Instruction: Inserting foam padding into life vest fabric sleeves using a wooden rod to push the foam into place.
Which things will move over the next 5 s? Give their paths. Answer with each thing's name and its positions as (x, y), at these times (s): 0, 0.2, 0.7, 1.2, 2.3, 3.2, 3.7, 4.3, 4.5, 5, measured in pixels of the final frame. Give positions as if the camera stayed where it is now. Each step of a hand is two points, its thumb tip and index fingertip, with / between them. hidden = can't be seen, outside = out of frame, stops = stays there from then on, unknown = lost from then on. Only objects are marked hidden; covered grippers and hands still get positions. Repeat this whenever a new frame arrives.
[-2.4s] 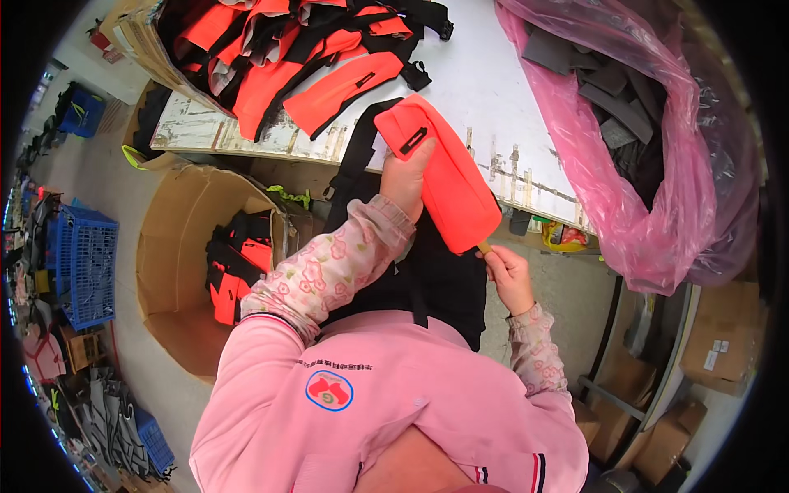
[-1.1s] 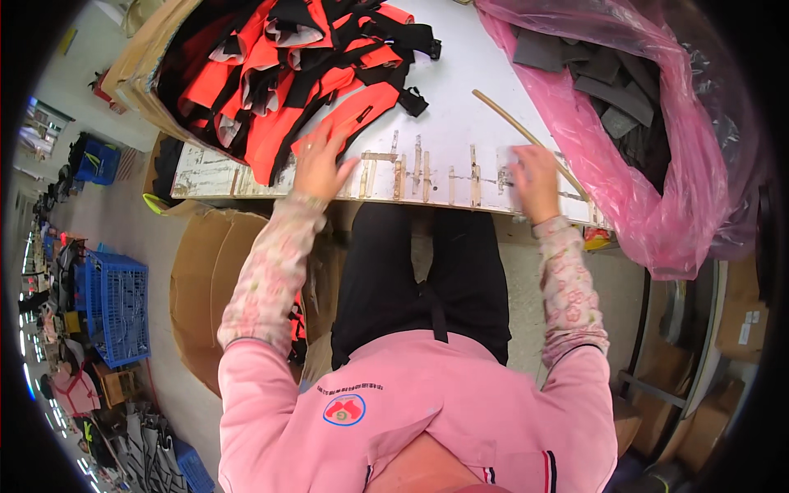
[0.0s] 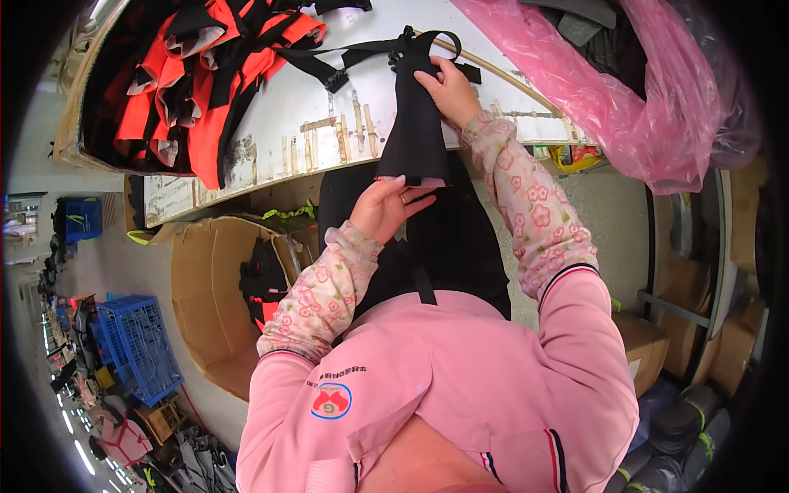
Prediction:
wooden rod: (499, 73) (499, 73) (499, 73) (499, 73) (499, 73) (499, 73) (496, 69) (476, 209) (474, 230) (434, 196)
left hand: (397, 176)/(416, 175) (409, 174)/(421, 172) (410, 171)/(412, 163) (410, 167)/(418, 158) (417, 164)/(429, 159) (410, 159)/(424, 153) (412, 155)/(422, 149) (418, 162)/(426, 152) (422, 162)/(432, 156) (417, 156)/(430, 150)
right hand: (419, 76)/(429, 62) (412, 75)/(420, 61) (393, 111)/(398, 78) (424, 184)/(425, 120) (443, 172)/(432, 127) (404, 103)/(401, 75) (539, 100)/(540, 96) (530, 286)/(524, 294) (514, 304)/(508, 313) (446, 237)/(440, 247)

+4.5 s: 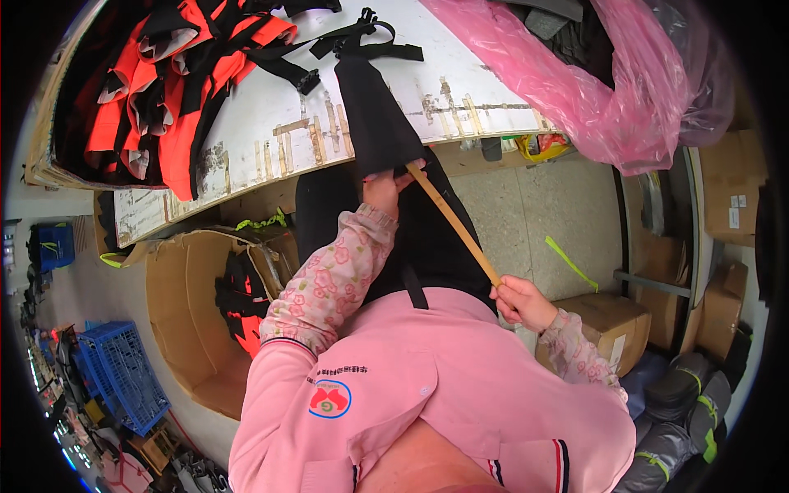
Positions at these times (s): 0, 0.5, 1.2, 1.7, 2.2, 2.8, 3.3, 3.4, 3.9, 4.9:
wooden rod: (454, 222) (414, 191) (405, 184) (420, 196) (412, 189) (412, 198) (404, 192) (405, 193) (434, 192) (459, 53)
orange and black fabric sleeve: (376, 117) (379, 118) (378, 118) (376, 115) (370, 129) (368, 126) (384, 126) (380, 127) (347, 112) (358, 122)
left hand: (397, 158)/(407, 152) (392, 153)/(404, 147) (384, 154)/(404, 161) (388, 151)/(396, 148) (393, 174)/(404, 179) (386, 163)/(403, 166) (392, 166)/(406, 176) (391, 166)/(407, 177) (361, 148)/(376, 149) (369, 167)/(381, 166)
right hand: (499, 291)/(495, 301) (428, 230)/(423, 241) (402, 212)/(399, 221) (447, 255)/(445, 263) (417, 211)/(417, 225) (424, 248)/(420, 259) (397, 210)/(391, 220) (400, 215)/(394, 224) (491, 235)/(498, 245) outside

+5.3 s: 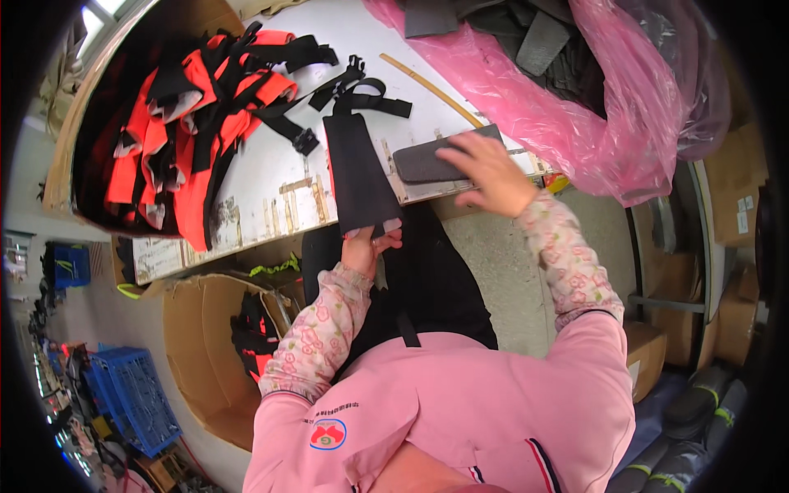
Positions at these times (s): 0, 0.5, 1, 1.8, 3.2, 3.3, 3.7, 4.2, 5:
orange and black fabric sleeve: (360, 175) (357, 170) (365, 154) (372, 174) (367, 167) (368, 171) (367, 173) (364, 169) (361, 187)
gray foam pad: (444, 158) (458, 161) (417, 271) (382, 237) hidden hidden hidden hidden hidden
left hand: (370, 218)/(381, 213) (370, 205)/(383, 204) (381, 192)/(390, 184) (402, 225)/(401, 210) (393, 223)/(397, 216) (390, 224)/(393, 210) (376, 215)/(386, 214) (372, 220)/(381, 215) (370, 234)/(378, 240)
right hand: (465, 194)/(448, 152) (523, 188)/(503, 170) (485, 301)/(455, 295) (394, 235)/(388, 228) (372, 231)/(379, 236) (373, 236)/(379, 240) (399, 214)/(389, 194) (378, 230)/(370, 217) (338, 204)/(350, 154)

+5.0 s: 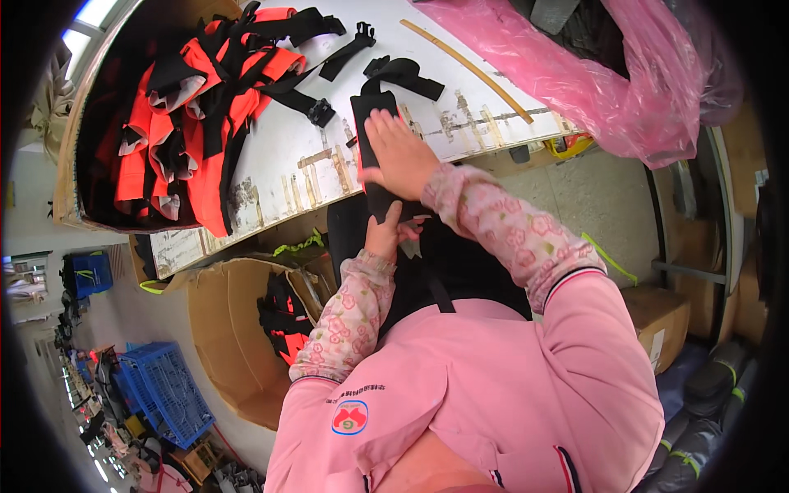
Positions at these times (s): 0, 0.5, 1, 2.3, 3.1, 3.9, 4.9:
orange and black fabric sleeve: (385, 155) (379, 149) (417, 151) (268, 274) hidden hidden hidden
orange and black fabric sleeve: (212, 194) (212, 194) (212, 194) (212, 194) (210, 180) (408, 120) (417, 121)
orange and black fabric sleeve: hidden hidden hidden hidden hidden (356, 92) (322, 108)
left hand: (398, 203)/(406, 209) (387, 199)/(400, 196) (382, 180)/(413, 174) (222, 267)/(239, 234) (223, 199)/(209, 178) (391, 127)/(399, 117) (412, 175)/(419, 173)
right hand: (362, 174)/(371, 122) (384, 210)/(379, 175) (459, 166)/(453, 159) (441, 198)/(432, 194) (312, 197)/(308, 196) (416, 110)/(422, 83) (412, 125)/(424, 87)

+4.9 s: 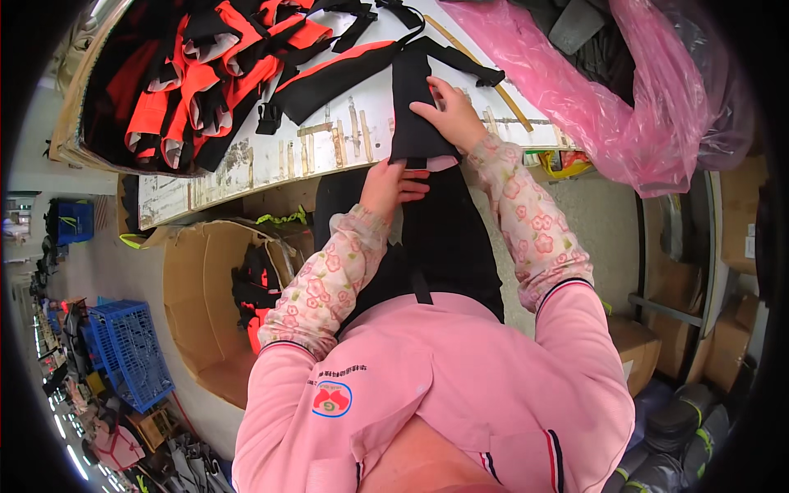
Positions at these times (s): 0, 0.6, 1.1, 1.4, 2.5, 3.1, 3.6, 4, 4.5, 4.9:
wooden rod: (483, 69) (483, 69) (483, 69) (483, 69) (483, 69) (483, 69) (508, 84) (537, 114) (464, 228) (477, 236)
left hand: (406, 159)/(412, 160) (408, 164)/(419, 172) (418, 155)/(427, 159) (416, 155)/(425, 156) (425, 157)/(435, 158) (422, 161)/(432, 158) (424, 162)/(431, 156) stops
right hand: (414, 113)/(432, 79) (440, 161)/(431, 112) (439, 160)/(425, 111) (442, 154)/(425, 114) (406, 148)/(418, 92) (481, 95)/(487, 80) (515, 104)/(513, 98) (545, 190)/(530, 197) (499, 292)/(491, 309) (509, 299)/(503, 315)

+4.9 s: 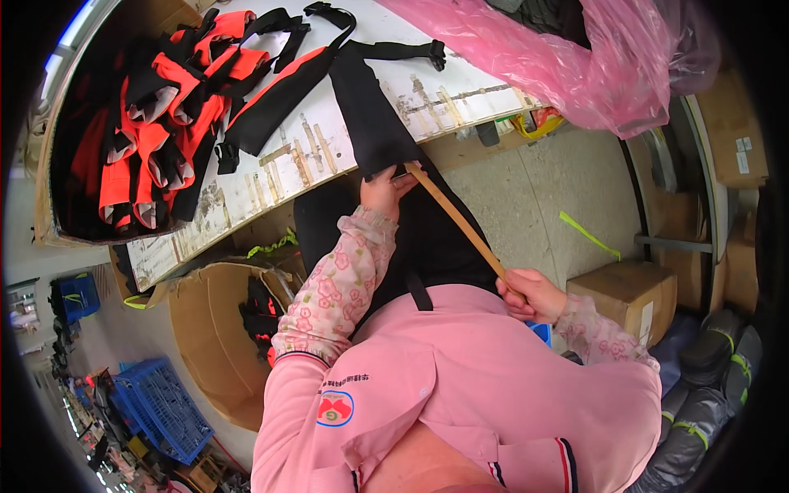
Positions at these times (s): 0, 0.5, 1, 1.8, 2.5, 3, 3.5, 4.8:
wooden rod: (459, 222) (404, 180) (414, 191) (401, 196) (407, 192) (473, 80) (470, 73) (470, 73)
orange and black fabric sleeve: (370, 116) (373, 118) (368, 120) (369, 136) (370, 132) (348, 125) (361, 125) (358, 115)
left hand: (395, 159)/(402, 153) (402, 158)/(410, 160) (390, 164)/(400, 159) (399, 187)/(400, 186) (398, 171)/(408, 173) (381, 161)/(392, 161) (382, 167)/(396, 172) (384, 158)/(395, 160)
right hand: (508, 276)/(506, 293) (407, 196)/(399, 212) (423, 220)/(419, 238) (407, 206)/(409, 224) (415, 205)/(414, 221) (515, 152)/(504, 160) (507, 1)/(507, 1) (427, 54)/(401, 37)

